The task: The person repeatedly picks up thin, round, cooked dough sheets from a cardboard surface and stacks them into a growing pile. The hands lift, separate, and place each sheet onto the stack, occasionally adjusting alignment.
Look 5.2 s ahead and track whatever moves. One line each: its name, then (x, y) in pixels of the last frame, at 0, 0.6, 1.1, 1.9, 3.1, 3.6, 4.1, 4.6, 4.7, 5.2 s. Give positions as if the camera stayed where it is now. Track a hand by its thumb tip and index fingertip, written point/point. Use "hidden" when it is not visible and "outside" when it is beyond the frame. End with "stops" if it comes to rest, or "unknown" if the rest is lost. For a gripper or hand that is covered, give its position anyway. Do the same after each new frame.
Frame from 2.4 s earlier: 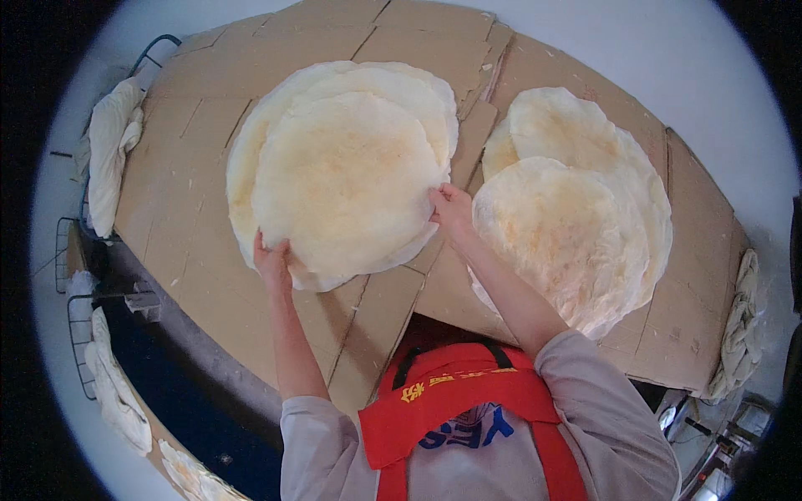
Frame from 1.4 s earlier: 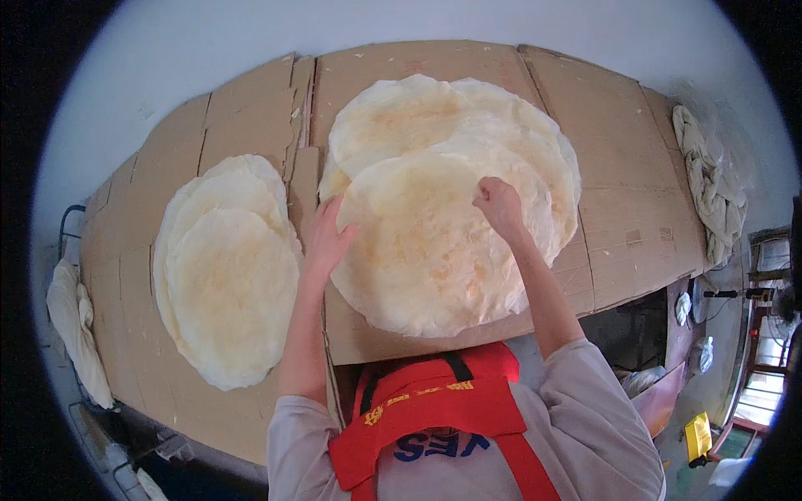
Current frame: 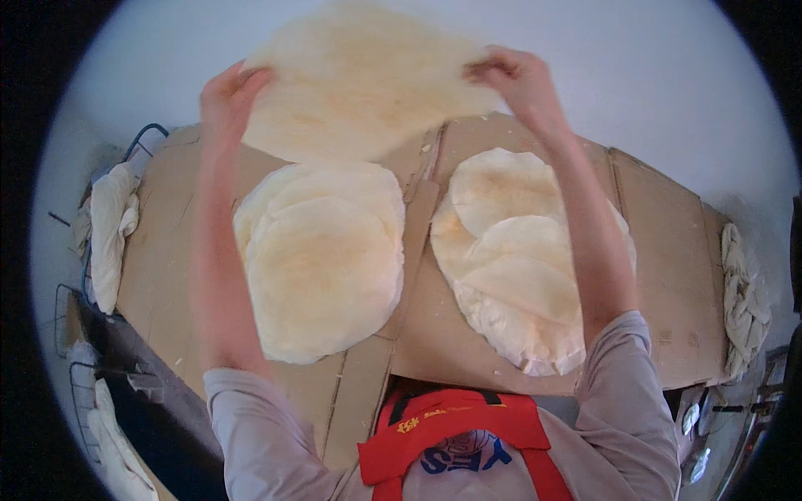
thin round dough sheet: (363, 85) (316, 208) stops
thin round dough sheet: hidden hidden hidden hidden (489, 324) (503, 314) (511, 312) (506, 305) (511, 305) (500, 288)
thin dough sheet with orange spots: (520, 266) (520, 266) (531, 271) (619, 273) (550, 308) (552, 313) (553, 325) (558, 319) (560, 325) (580, 319)
left hand: (265, 73)/(268, 69) (395, 293)/(399, 266) (483, 280)/(481, 258) (486, 239)/(510, 222) (494, 321)/(497, 313) (506, 308)/(503, 306) (522, 281)/(517, 279) (535, 266)/(525, 262) (550, 271)/(537, 265) (496, 243)/(490, 244)
right hand: (480, 70)/(472, 65) (557, 268)/(567, 243) (567, 296)/(569, 286) (743, 253)/(748, 243) (500, 339)/(522, 307) (542, 330)/(548, 323) (555, 294)/(558, 289) (557, 326)/(553, 324) (570, 317)/(569, 315) (621, 312)/(616, 318)

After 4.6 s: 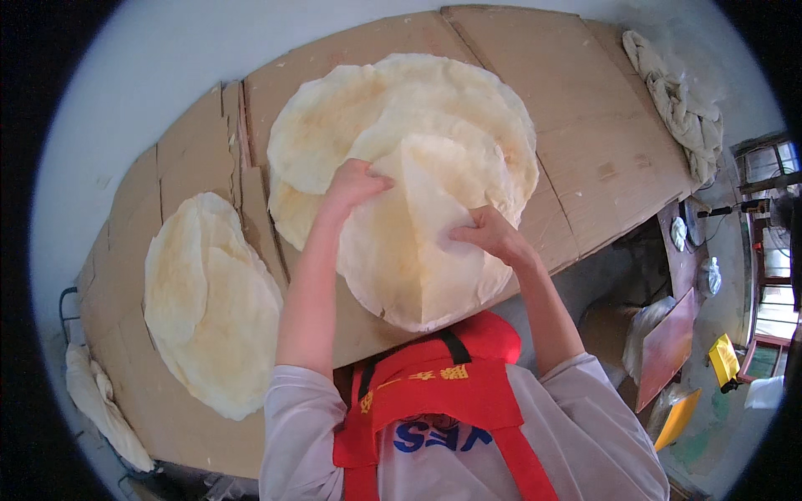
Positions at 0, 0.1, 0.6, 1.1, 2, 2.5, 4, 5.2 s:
thin round dough sheet: (382, 244) (386, 243) (372, 226) (392, 189) (126, 241) (144, 319) hidden hidden
thin dough sheet with orange spots: (451, 225) (458, 231) (481, 210) (538, 195) (648, 226) (562, 172) (207, 270) (205, 281)
thin dough sheet with golden centre: hidden hidden hidden hidden (437, 195) (437, 195) (439, 190) (382, 184)
left hand: (388, 185)/(378, 186) (407, 181)/(392, 182) (337, 186)/(336, 188) (330, 204)/(330, 209) (50, 198)/(51, 207) (148, 306)/(149, 306) (239, 346)/(220, 326) (295, 275)/(306, 248)
right hand: (452, 236)/(449, 233) (462, 219)/(463, 214) (528, 179)/(526, 187) (597, 191)/(595, 194) (667, 166)/(667, 171) (622, 104)/(626, 116) (450, 120)/(453, 102) (413, 243)/(376, 222)

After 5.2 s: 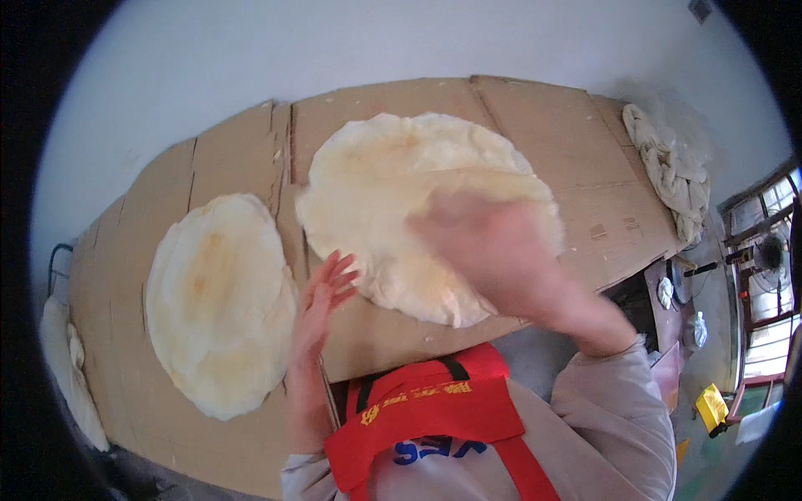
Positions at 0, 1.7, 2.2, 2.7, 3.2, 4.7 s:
thin dough sheet with golden centre: (420, 213) (403, 255) (411, 253) (418, 245) (418, 257) (505, 273)
thin round dough sheet: hidden hidden hidden (394, 310) (366, 301) (390, 293)
left hand: (331, 276)/(342, 257) (359, 300)/(370, 298) (365, 298)/(371, 302) (373, 269)/(367, 271) (343, 272)/(328, 266) (392, 264)/(362, 246)
right hand: (456, 246)/(431, 227) (379, 318)/(377, 301) (399, 289)/(401, 285) (388, 270)/(391, 264) (403, 267)/(403, 263) (576, 231)/(573, 232)

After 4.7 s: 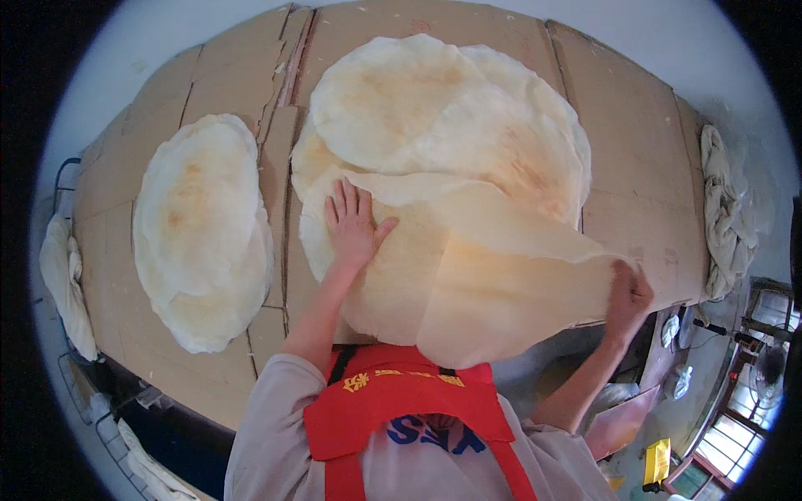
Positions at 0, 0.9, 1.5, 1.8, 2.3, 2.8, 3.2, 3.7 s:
thin dough sheet with golden centre: (520, 278) (526, 148) (409, 217) (177, 244) (162, 280) stops
thin round dough sheet: (382, 257) (377, 257) (377, 257) (377, 257) (377, 257) (394, 240) (95, 257) (125, 125)
left hand: (393, 221)/(363, 191) (383, 210)/(401, 194) (335, 229)/(342, 215) (130, 284)/(133, 273) (149, 334)/(137, 323) (336, 189)/(317, 151) (135, 144)/(141, 134) (106, 253)/(105, 230)
right hand: (619, 266)/(615, 265) (674, 181)/(650, 173) (485, 250)/(486, 248) (281, 192)/(283, 168) (404, 137)/(412, 113) (465, 187)/(476, 180) (149, 76)/(150, 59) unknown

